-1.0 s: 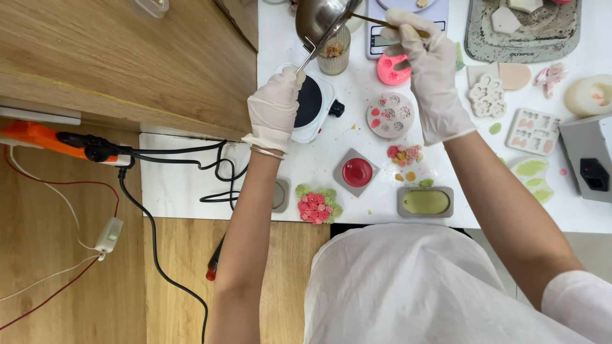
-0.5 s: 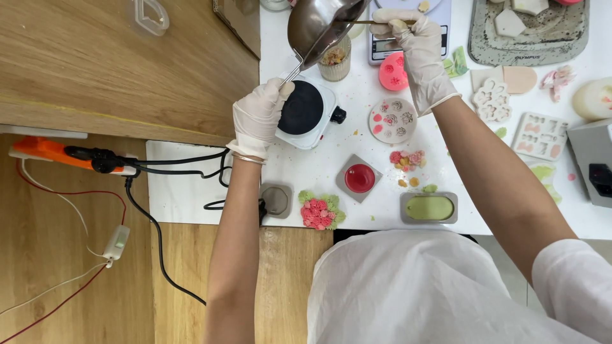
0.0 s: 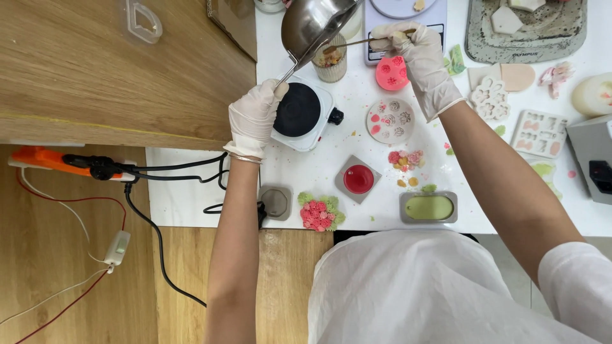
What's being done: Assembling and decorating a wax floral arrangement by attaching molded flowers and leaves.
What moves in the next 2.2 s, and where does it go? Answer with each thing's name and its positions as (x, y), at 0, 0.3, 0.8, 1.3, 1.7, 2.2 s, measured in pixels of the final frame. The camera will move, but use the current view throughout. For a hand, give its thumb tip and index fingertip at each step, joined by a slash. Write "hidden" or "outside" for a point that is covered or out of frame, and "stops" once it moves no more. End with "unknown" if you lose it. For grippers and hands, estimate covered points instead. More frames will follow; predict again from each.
stainless steel melting pot: (316, 26) (316, 26) (318, 26) (306, 27) (274, 22) (293, 62)
thin gold spoon: (364, 41) (366, 17) (365, 34) (357, 40) (355, 46) (361, 64)
left hand: (285, 87)/(279, 84) (287, 86)/(279, 88) (286, 89)/(278, 88) (282, 88)/(277, 88) (269, 79)/(269, 86) (304, 129)/(308, 138)
right hand: (393, 29)/(386, 30) (381, 14)/(369, 12) (388, 21)/(381, 22) (384, 25)/(378, 27) (374, 40)/(367, 39) (438, 115)/(450, 88)

